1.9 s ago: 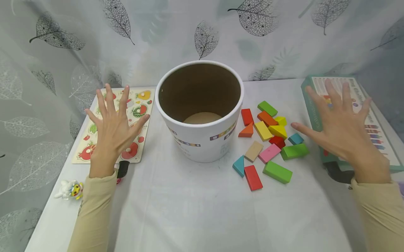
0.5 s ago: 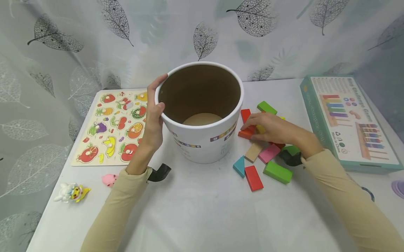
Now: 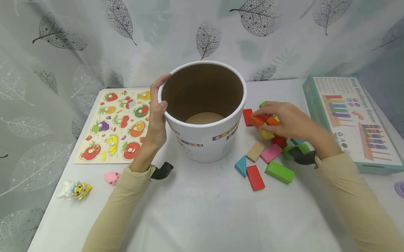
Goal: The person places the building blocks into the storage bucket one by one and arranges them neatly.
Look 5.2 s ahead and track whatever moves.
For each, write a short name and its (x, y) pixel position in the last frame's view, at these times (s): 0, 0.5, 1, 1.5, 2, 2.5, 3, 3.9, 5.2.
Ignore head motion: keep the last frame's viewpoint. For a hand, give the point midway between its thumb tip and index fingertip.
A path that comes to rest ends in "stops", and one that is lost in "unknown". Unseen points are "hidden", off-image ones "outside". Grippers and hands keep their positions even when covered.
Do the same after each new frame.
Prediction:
orange triangular block: (258, 120) (260, 61) (210, 78) (205, 80) (206, 100) (208, 119) stops
yellow rectangular block: (266, 133) (266, 133) (266, 133) (266, 133) (266, 133) (266, 133) (263, 130) (255, 133) (245, 77)
right hand: (260, 123) (265, 64) (212, 82) (208, 84) (233, 74) (264, 104) (263, 131) (256, 134) (247, 77)

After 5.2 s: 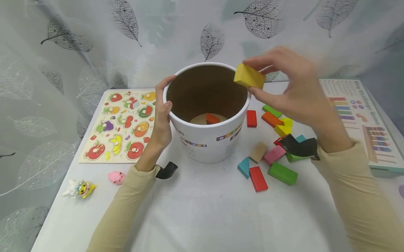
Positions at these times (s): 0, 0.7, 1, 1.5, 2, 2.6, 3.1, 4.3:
yellow rectangular block: (249, 77) (218, 87) (198, 122) stops
green rectangular block: (283, 174) (283, 174) (283, 174) (283, 174) (281, 171) (286, 170) (290, 164) (222, 87)
right hand: (252, 78) (218, 84) (232, 86) (268, 134) (266, 174) (283, 173) (288, 167) (224, 86)

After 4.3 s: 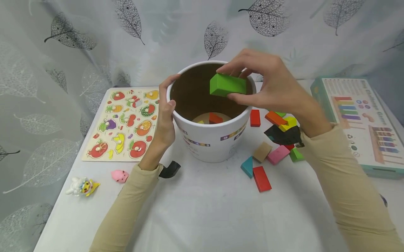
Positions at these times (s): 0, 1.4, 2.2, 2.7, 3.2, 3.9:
teal triangular block: (247, 167) (247, 167) (246, 170) (259, 157) (247, 83) (224, 92)
right hand: (229, 86) (260, 156) (245, 176) (262, 160) (254, 88) (236, 85)

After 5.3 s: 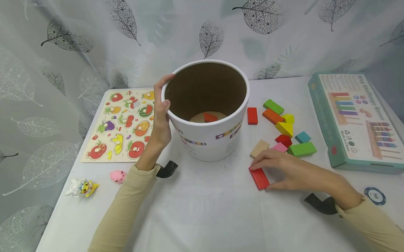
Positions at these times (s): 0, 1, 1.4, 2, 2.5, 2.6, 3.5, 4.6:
red rectangular block: (259, 177) (278, 100) (225, 83) (215, 83) hidden hidden hidden hidden
right hand: (261, 181) (280, 106) (230, 85) (217, 85) (229, 87) (238, 90) (257, 156) (254, 151)

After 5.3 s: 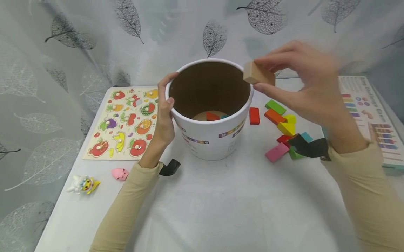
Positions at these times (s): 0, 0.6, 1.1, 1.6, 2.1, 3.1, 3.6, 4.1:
plain wooden block: (258, 74) (220, 88) hidden hidden hidden hidden hidden hidden
pink rectangular block: (276, 152) (276, 152) (276, 152) (276, 152) (277, 153) (274, 122) (238, 73) (220, 111)
right hand: (261, 76) (223, 83) (245, 91) (271, 149) (270, 159) (276, 126) (243, 76) (229, 87)

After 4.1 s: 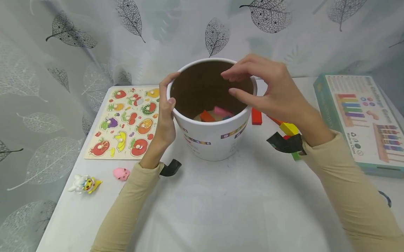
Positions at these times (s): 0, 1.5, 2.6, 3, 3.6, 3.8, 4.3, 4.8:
green rectangular block: (297, 155) (308, 152) (278, 158) (284, 110) (227, 87) (224, 87) (223, 117) hidden
right hand: (232, 87) (303, 156) (275, 162) (284, 114) (227, 88) (224, 88) (233, 85) (284, 114)

